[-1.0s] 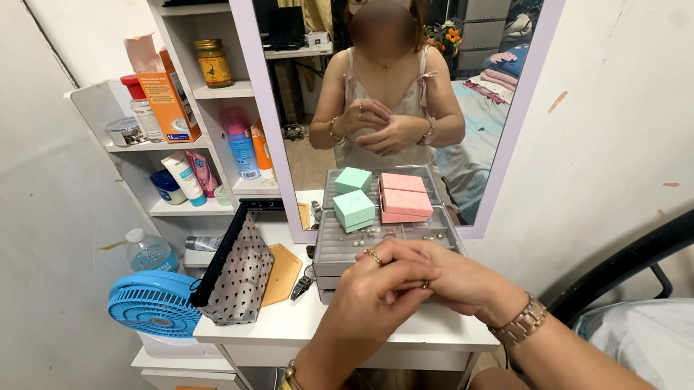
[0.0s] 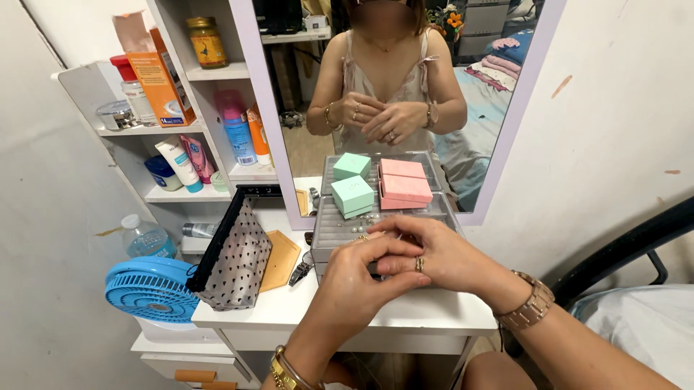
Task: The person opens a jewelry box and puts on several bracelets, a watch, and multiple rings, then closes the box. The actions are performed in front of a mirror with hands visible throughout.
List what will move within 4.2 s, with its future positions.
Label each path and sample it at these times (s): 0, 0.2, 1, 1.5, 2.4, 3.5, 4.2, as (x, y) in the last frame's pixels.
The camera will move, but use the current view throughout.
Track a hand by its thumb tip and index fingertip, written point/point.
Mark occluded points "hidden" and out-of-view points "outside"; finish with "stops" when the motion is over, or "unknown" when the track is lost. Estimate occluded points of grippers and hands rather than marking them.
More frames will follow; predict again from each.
left hand: (424, 282)/(414, 256) (423, 279)/(410, 254) (417, 275)/(411, 256) (419, 274)/(408, 239) (370, 245)/(360, 232) (375, 205)/(362, 175) (394, 214)/(390, 168)
right hand: (381, 267)/(370, 238) (382, 261)/(371, 236) (378, 265)/(363, 243) (380, 250)/(369, 242) (418, 251)/(418, 221) (411, 208)/(411, 184) (422, 202)/(419, 186)

